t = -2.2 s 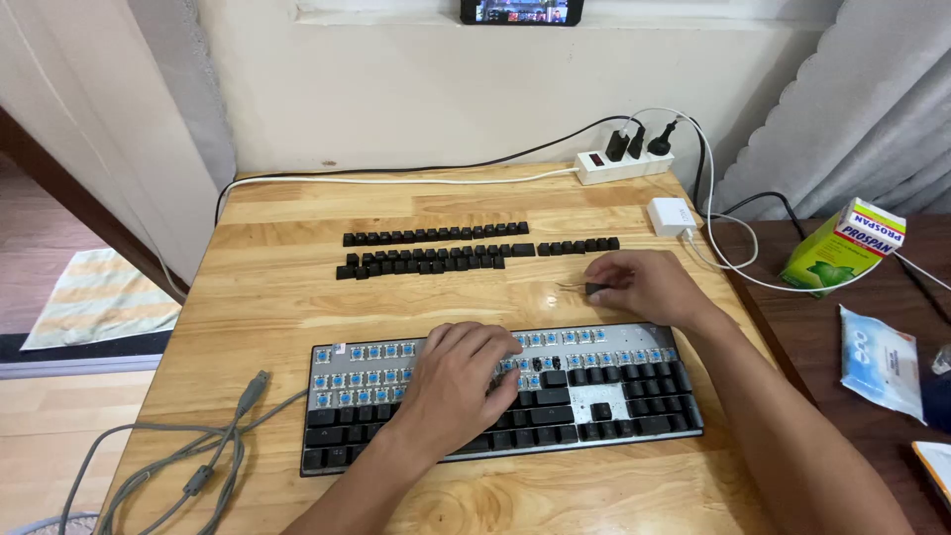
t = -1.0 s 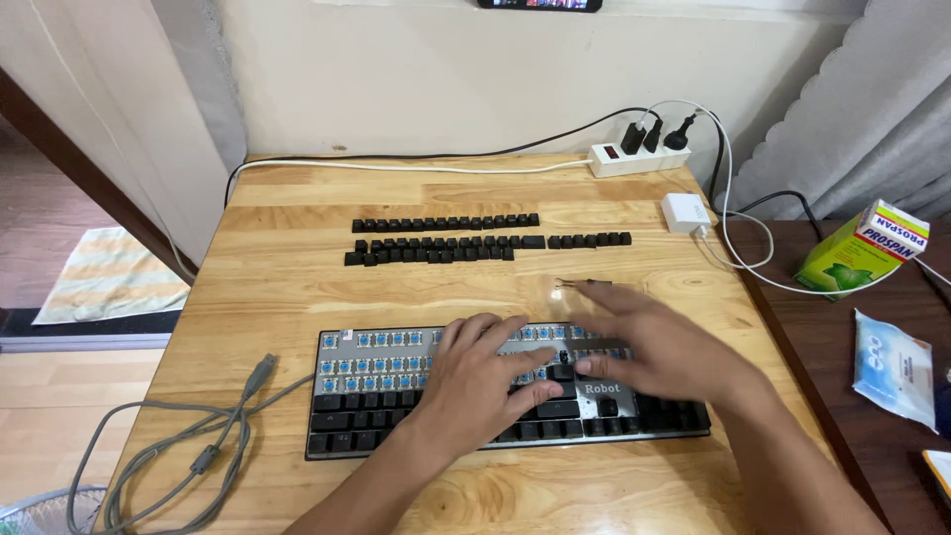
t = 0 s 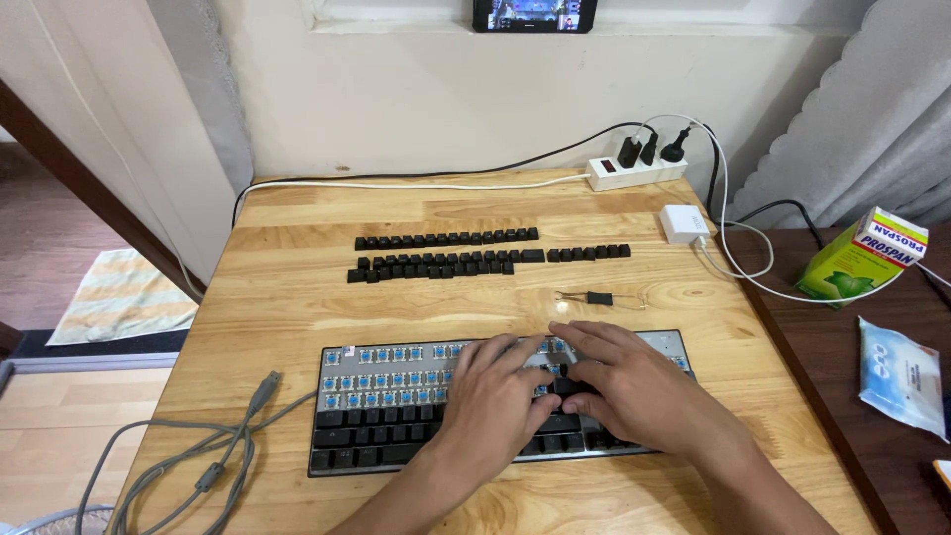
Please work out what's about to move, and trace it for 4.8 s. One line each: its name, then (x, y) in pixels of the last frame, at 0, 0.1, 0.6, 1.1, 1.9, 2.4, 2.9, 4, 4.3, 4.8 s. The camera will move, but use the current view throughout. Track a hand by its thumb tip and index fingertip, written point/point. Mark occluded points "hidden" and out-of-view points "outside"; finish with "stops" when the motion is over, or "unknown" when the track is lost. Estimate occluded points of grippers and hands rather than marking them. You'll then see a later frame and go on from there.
wide black keycap: (566, 385) (566, 385) (566, 386) (567, 386) (566, 387) (569, 322) (540, 278) (536, 269) stops
left hand: (556, 400)/(550, 384) (557, 398)/(550, 379) (538, 422)/(535, 367) (545, 412)/(541, 371) (554, 395)/(547, 376) (538, 381)/(534, 358) (546, 390)/(536, 355) stops
right hand: (562, 402)/(572, 382) (562, 405)/(570, 382) (567, 402)/(578, 384) (570, 404)/(575, 385) (576, 397)/(564, 380) (581, 332)/(573, 316) (548, 279)/(546, 273) (551, 278)/(541, 268) (569, 271)/(573, 267) (609, 315)/(608, 307)

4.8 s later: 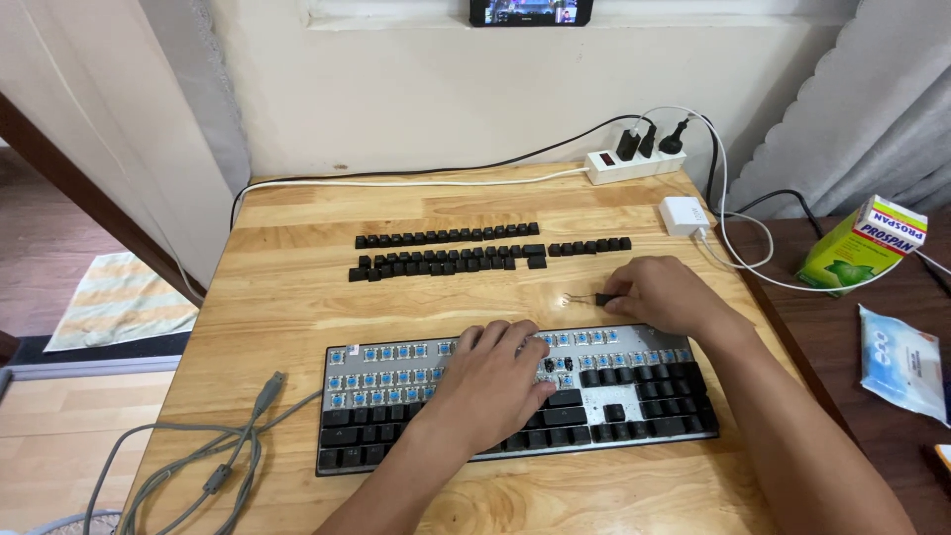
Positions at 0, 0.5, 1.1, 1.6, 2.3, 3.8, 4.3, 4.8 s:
wire keycap puller with black handle: (603, 300) (649, 275) (638, 320) (629, 329) (628, 368) (615, 365) (642, 347) (629, 349)
left hand: (551, 387)/(541, 351) (582, 399)/(567, 350) (581, 398)/(571, 345) (578, 397)/(573, 345) (581, 396)/(574, 344) (595, 396)/(573, 340) (608, 395)/(587, 339) (592, 388)/(572, 341)
right hand: (611, 308)/(610, 300) (644, 288)/(647, 285) (628, 330)/(632, 345) (620, 336)/(627, 346) (612, 374)/(601, 372) (598, 365)/(600, 369) (604, 357)/(598, 360) (596, 359)/(590, 366)

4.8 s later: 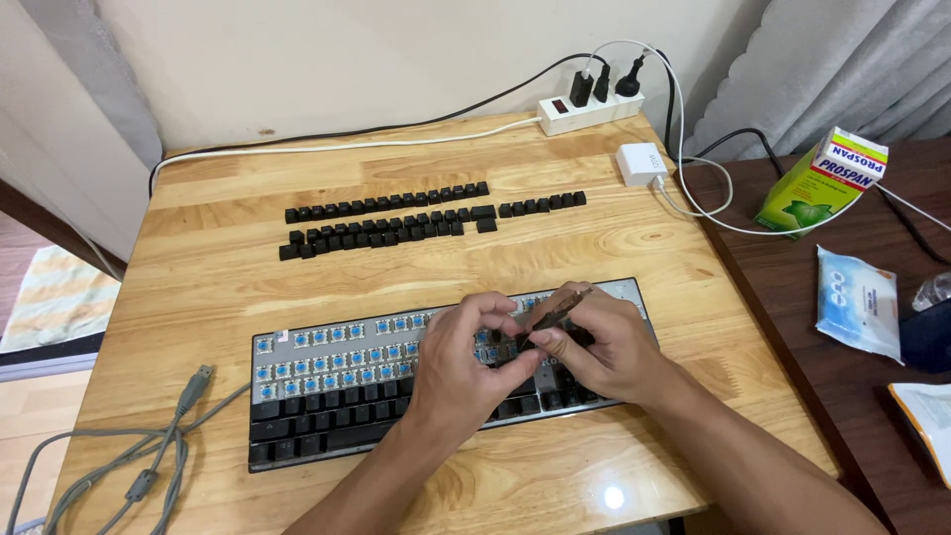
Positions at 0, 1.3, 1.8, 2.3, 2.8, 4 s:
wire keycap puller with black handle: (547, 320) (628, 309) (593, 351) (536, 243) (523, 221) (601, 264)
small black keycap: (523, 342) (518, 332) (517, 337) (524, 254) (505, 224) (505, 222)
left hand: (537, 356)/(511, 309) (533, 344)/(526, 319) (536, 360)/(512, 323) (550, 379)/(516, 321) (552, 384)/(524, 332) (548, 362)/(533, 356)
right hand: (532, 327)/(528, 335) (581, 302)/(599, 315) (527, 345)/(520, 333) (534, 254)/(560, 255) (525, 228)/(549, 231) (599, 266)/(603, 262)

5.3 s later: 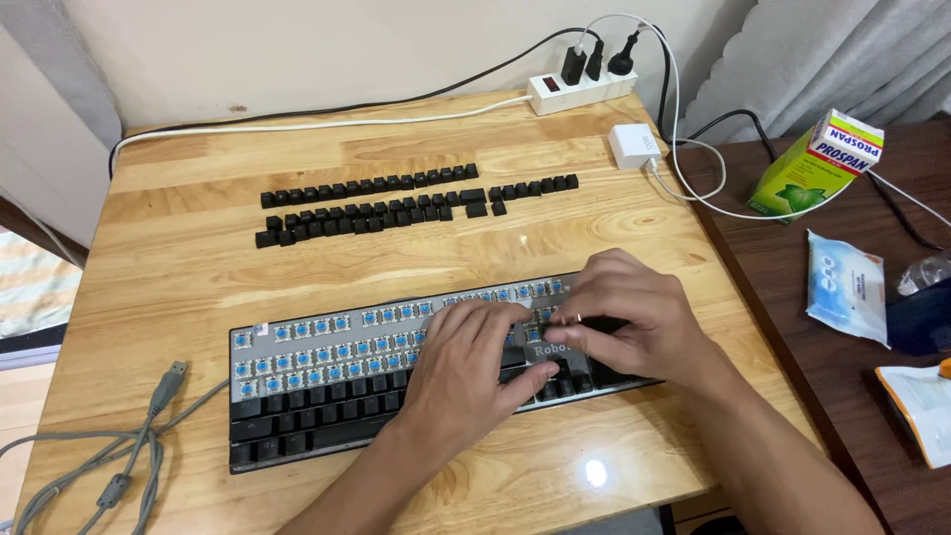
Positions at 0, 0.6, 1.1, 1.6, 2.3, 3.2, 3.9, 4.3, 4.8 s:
wire keycap puller with black handle: (565, 321) (571, 324) (608, 284) (571, 311) (576, 303) (581, 277) (593, 325) (596, 343) (609, 268)
small black keycap: (548, 330) (548, 332) (567, 321) (536, 337) (536, 335) (534, 334) (528, 322) (530, 324) (552, 261)
left hand: (552, 366)/(526, 318) (549, 367)/(529, 319) (548, 367)/(525, 321) (549, 362)/(527, 319) (538, 352)/(528, 315) (537, 349)/(534, 328) (521, 340)/(522, 312) stops
right hand: (546, 339)/(561, 321) (540, 337)/(546, 319) (571, 296)/(567, 302) (540, 335)/(536, 326) (543, 328)/(534, 314) (543, 308)/(545, 297) (543, 331)/(541, 293) (539, 342)/(530, 310) (556, 271)/(555, 256)

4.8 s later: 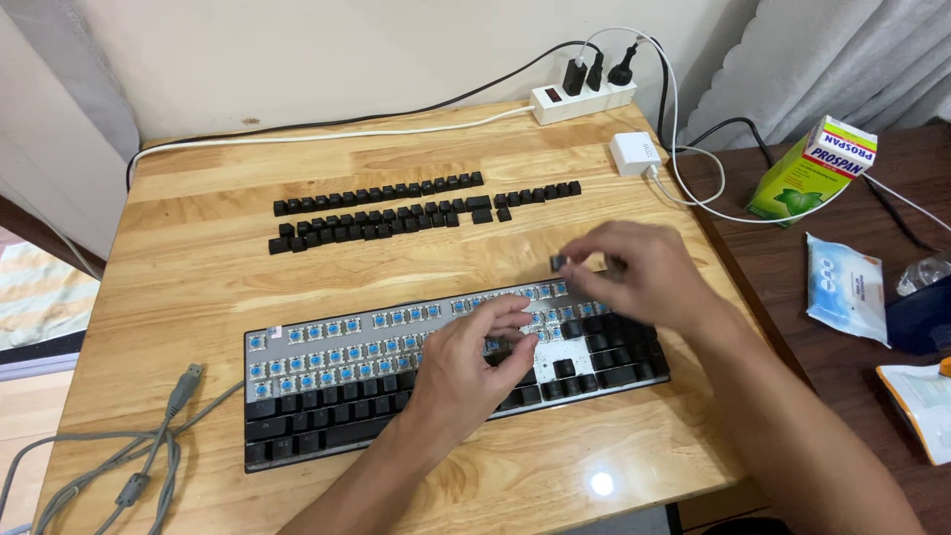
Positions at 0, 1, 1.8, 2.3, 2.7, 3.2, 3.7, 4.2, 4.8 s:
wire keycap puller with black handle: (614, 269) (533, 205) (585, 189) (633, 243) (630, 266) (617, 276) (592, 319) (584, 327) (588, 308)
small black keycap: (559, 263) (517, 212) stops
left hand: (531, 342)/(527, 305) (535, 347)/(529, 309) (536, 349)/(531, 310) (541, 348)/(553, 341) (545, 353)/(550, 337) stops
right hand: (562, 272)/(561, 258) (522, 213)/(541, 220) (557, 212)/(563, 177) (632, 245)/(596, 258) (608, 273)/(598, 279) (598, 286)/(588, 295) (572, 334)/(569, 327) (571, 348)/(570, 308) (570, 323)/(577, 313)

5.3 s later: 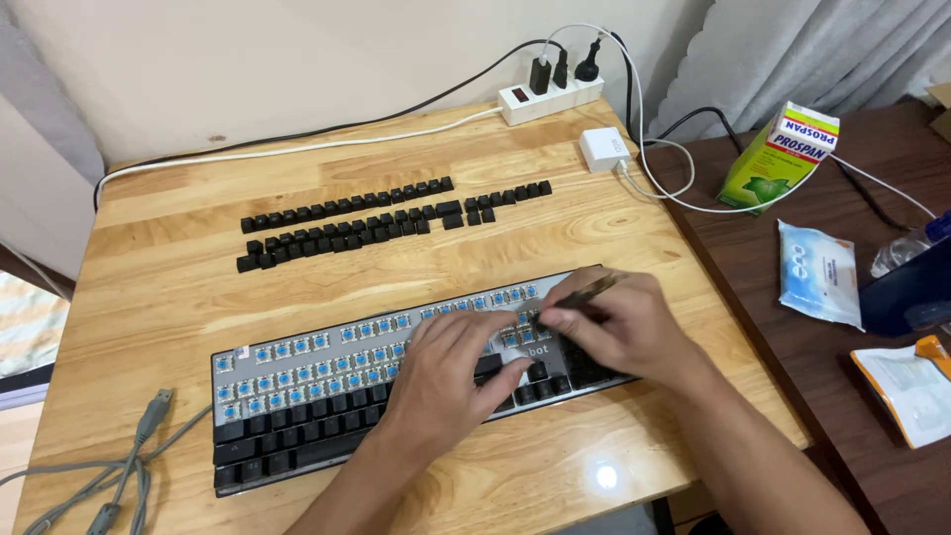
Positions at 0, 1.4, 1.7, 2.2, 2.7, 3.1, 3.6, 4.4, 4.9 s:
wire keycap puller with black handle: (574, 300) (548, 290) (579, 308) (570, 345) (571, 349) (592, 306) (549, 209) (530, 196) (578, 176)
small black keycap: (539, 322) (514, 339) (502, 333) (502, 328) (504, 330) (525, 290) (523, 230) (496, 212) (497, 211)
left hand: (523, 365)/(516, 320) (519, 357)/(517, 331) (508, 350)/(504, 333) (495, 347)/(500, 321) (493, 348)/(503, 324) (495, 351)/(500, 319) (498, 350)/(499, 322) stops
right hand: (543, 319)/(542, 309) (518, 312)/(520, 304) (547, 303)/(540, 323) (512, 350)/(510, 314) (513, 347)/(508, 320) (534, 305)/(536, 286) (532, 234)/(532, 231) (505, 217)/(509, 211) (536, 205)/(547, 175)

